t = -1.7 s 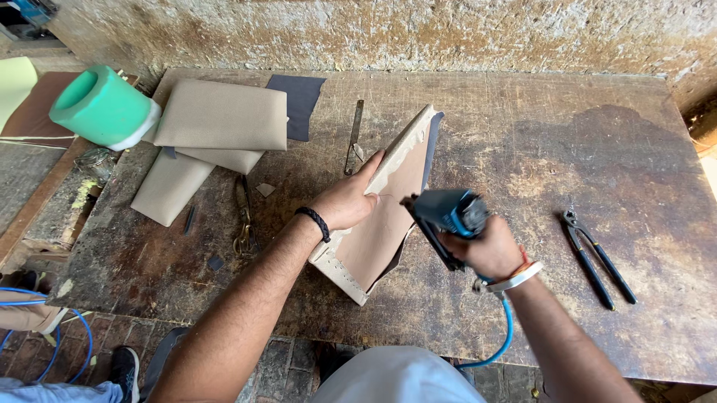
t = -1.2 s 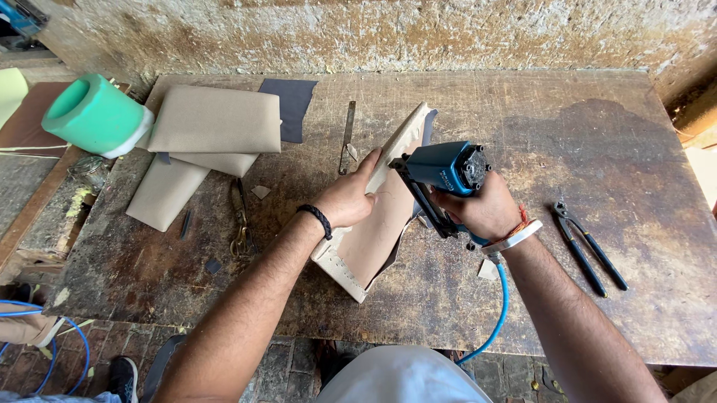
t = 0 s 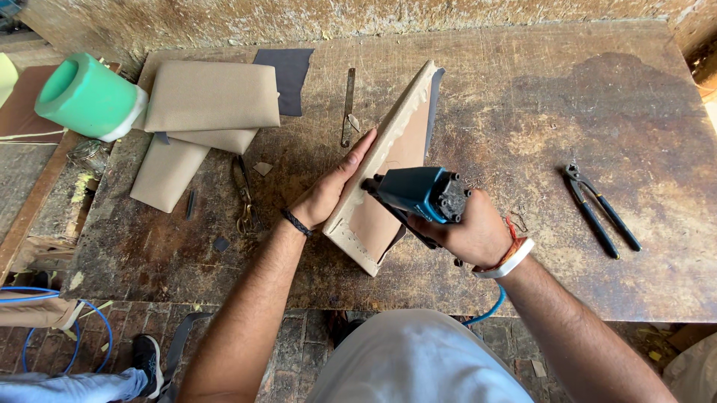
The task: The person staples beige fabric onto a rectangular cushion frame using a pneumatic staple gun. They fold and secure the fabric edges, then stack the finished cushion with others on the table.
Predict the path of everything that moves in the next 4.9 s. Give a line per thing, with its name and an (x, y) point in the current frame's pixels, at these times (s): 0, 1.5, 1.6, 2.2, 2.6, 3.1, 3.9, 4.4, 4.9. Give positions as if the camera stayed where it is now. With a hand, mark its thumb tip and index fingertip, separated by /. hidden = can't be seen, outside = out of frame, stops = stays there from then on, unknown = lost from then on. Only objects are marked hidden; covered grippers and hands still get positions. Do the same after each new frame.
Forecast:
rectangular cushion board with beige fabric cover: (388, 166) (368, 171) (364, 180) (373, 217) (367, 223) (376, 218) (381, 228) (364, 220) (368, 224)
blue pneumatic staple gun with hose: (417, 201) (472, 240) (472, 240) (472, 240) (472, 240) (472, 240) (472, 240) (472, 240) (471, 220)
left hand: (348, 156)/(370, 132) (303, 211)/(301, 209) (286, 208)/(289, 208) (311, 221)/(351, 204) (409, 122)/(433, 140) (431, 138)/(429, 152) (445, 152)/(442, 137) (409, 150)/(405, 154) (417, 156)/(410, 137)
right hand: (411, 225)/(417, 215) (437, 149)/(455, 130) (429, 148)/(447, 128) (422, 158)/(446, 141) (412, 170)/(439, 149) (436, 148)/(437, 156) (446, 160)/(436, 171) (416, 167)/(411, 178) (461, 241)/(480, 224)

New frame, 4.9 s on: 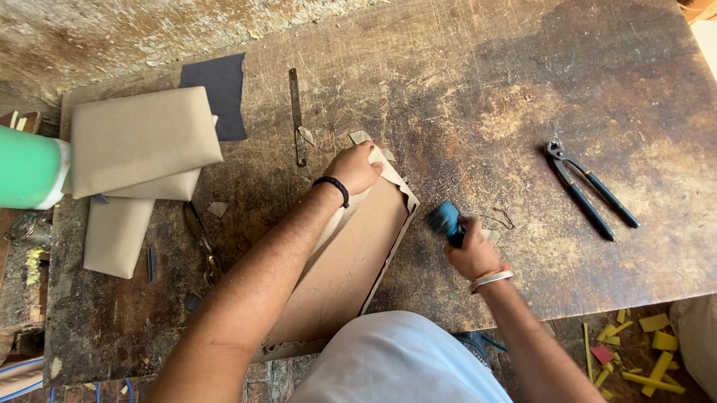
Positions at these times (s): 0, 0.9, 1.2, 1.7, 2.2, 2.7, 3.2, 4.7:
rectangular cushion board with beige fabric cover: (342, 252) (337, 261) (338, 245) (363, 210) (351, 203) (351, 211) (349, 196) (358, 196)
blue pneumatic staple gun with hose: (451, 226) (437, 189) (449, 232) (423, 287) (423, 287) (423, 287) (423, 287) (363, 278)
left hand: (381, 167)/(369, 144) (384, 209)/(367, 151) (329, 241)/(329, 213) (304, 290)/(319, 244) (322, 265)/(310, 244) (316, 265)/(314, 252) (289, 249)/(297, 221) (321, 259)/(306, 219)
right hand: (445, 248)/(463, 224) (431, 210)/(444, 204) (436, 251)/(448, 220) (335, 283)/(315, 263) (332, 272)/(331, 267) (343, 252)/(332, 260) (316, 250)/(312, 259) (376, 292)/(372, 274)

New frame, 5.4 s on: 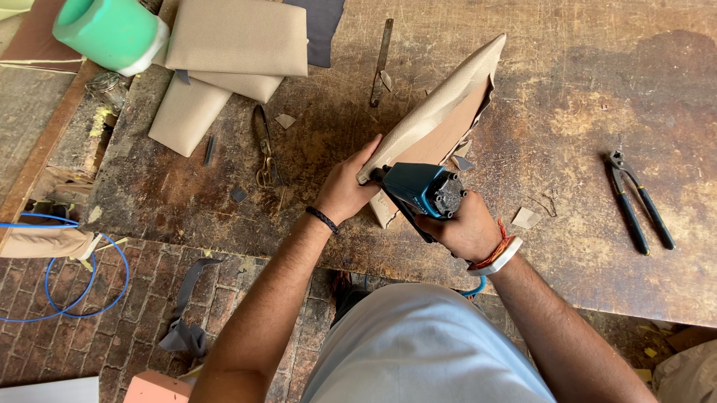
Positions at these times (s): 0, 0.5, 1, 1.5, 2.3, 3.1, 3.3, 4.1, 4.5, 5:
rectangular cushion board with beige fabric cover: (434, 129) (431, 126) (432, 134) (446, 158) (410, 149) (417, 146) (419, 146) (418, 147) (424, 154) (462, 152)
blue pneumatic staple gun with hose: (421, 196) (425, 192) (465, 193) (463, 202) (463, 202) (546, 99) (559, 72) (531, 101) (518, 166) (519, 163)
left hand: (382, 183)/(379, 135) (380, 185)/(376, 134) (394, 164)/(391, 133) (464, 110)/(465, 100) (454, 101)/(460, 63) (454, 102)/(471, 51) (453, 103)/(472, 54) (450, 115)/(467, 53) (487, 107)/(480, 63) (450, 155)/(444, 132)
right hand: (420, 220)/(428, 218) (422, 217)/(428, 213) (454, 207)/(471, 183) (517, 89)/(496, 100) (471, 88)/(453, 102) (514, 129)/(518, 132) (516, 108)/(519, 115) (489, 133)/(500, 136) (469, 170)/(472, 167) (495, 142)/(474, 141)

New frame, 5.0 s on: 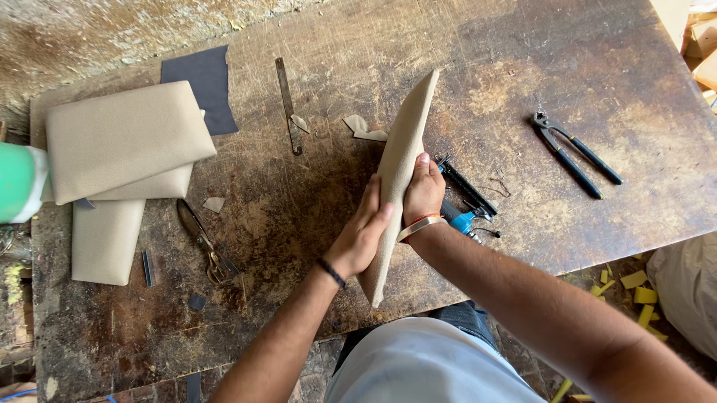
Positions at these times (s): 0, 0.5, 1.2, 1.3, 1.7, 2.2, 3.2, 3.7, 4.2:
rectangular cushion board with beige fabric cover: (399, 181) (367, 177) (356, 182) (357, 183) (355, 183) (357, 186) (382, 177) (398, 174) (357, 173)
blue pneumatic staple gun with hose: (462, 205) (462, 205) (441, 188) (441, 184) (430, 144) (413, 157) (449, 210) stops
left hand: (386, 202)/(373, 170) (381, 150)/(366, 122) (350, 169)/(348, 113) (350, 170)/(350, 114) (354, 167)/(352, 113) (346, 176)/(349, 113) (382, 177)/(370, 142) (390, 200)/(375, 168) (346, 206)/(325, 162)
right hand: (426, 156)/(406, 159) (390, 141)/(375, 142) (435, 210)/(441, 184) (437, 203)/(448, 179) (423, 160)/(429, 160) (417, 175)/(425, 175) (415, 193)/(406, 202) (412, 184)/(409, 189) (357, 183)/(361, 190)

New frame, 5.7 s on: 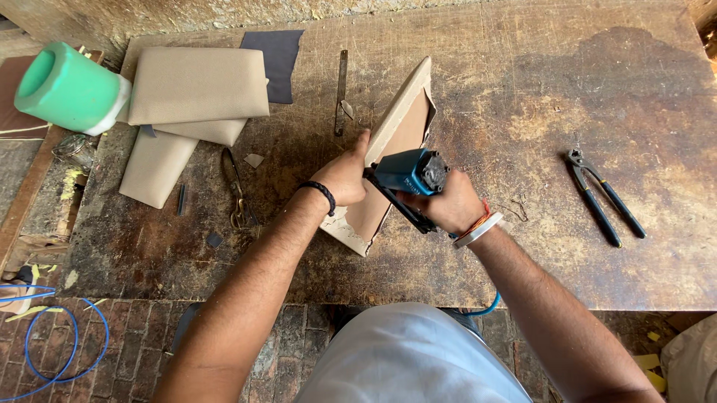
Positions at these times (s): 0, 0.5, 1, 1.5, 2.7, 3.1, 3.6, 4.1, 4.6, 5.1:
rectangular cushion board with beige fabric cover: (383, 157) (383, 158) (383, 157) (389, 160) (373, 157) (391, 161) (389, 159) (370, 159) (357, 163) (390, 165)
blue pneumatic staple gun with hose: (408, 181) (395, 200) (388, 218) (434, 202) (466, 210) stops
left hand: (362, 191)/(362, 129) (355, 145)/(365, 130) (351, 145)/(361, 133) (359, 167)/(359, 158) (329, 138)/(364, 142) (384, 139)/(372, 102) (383, 128)/(367, 105) (357, 115)/(362, 93) (357, 115)/(344, 78) (403, 123)/(406, 74)
right hand: (403, 199)/(422, 196) (389, 217)/(401, 208) (383, 237)/(393, 223) (432, 224)/(444, 205) (381, 253)/(384, 207) (428, 114)/(410, 136) (414, 99)/(395, 113) (396, 95)/(376, 102) (373, 92)/(354, 106) (426, 100)/(404, 109)

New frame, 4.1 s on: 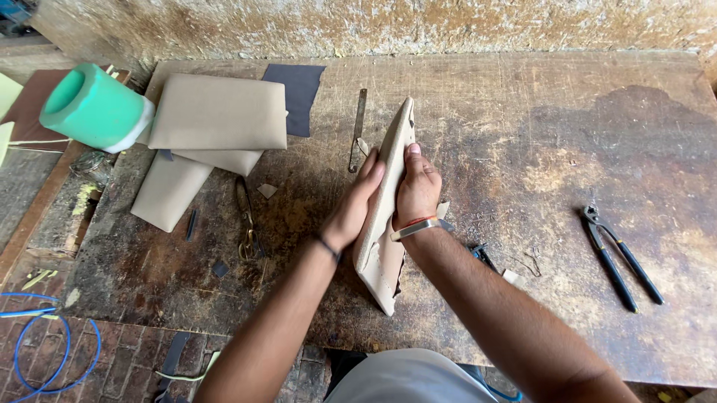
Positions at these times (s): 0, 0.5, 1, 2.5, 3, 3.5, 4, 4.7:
rectangular cushion board with beige fabric cover: (385, 209) (372, 210) (405, 215) (426, 221) (429, 223) (425, 224) (427, 226) (429, 218)
blue pneumatic staple gun with hose: (477, 255) (477, 255) (477, 255) (536, 196) (531, 171) (517, 182) (491, 208) (464, 252)
left hand: (378, 169)/(382, 144) (376, 165)/(366, 126) (422, 176)/(428, 128) (435, 187)/(457, 128) (440, 188)/(462, 130) (431, 191)/(456, 129) (426, 200)/(452, 129) (424, 209)/(423, 158)
right hand: (416, 148)/(395, 153) (392, 142)/(373, 153) (445, 155)/(423, 161) (523, 225)/(530, 209) (524, 202)/(528, 194) (514, 213)/(515, 201) (493, 236)/(498, 227) (463, 278)/(466, 265)

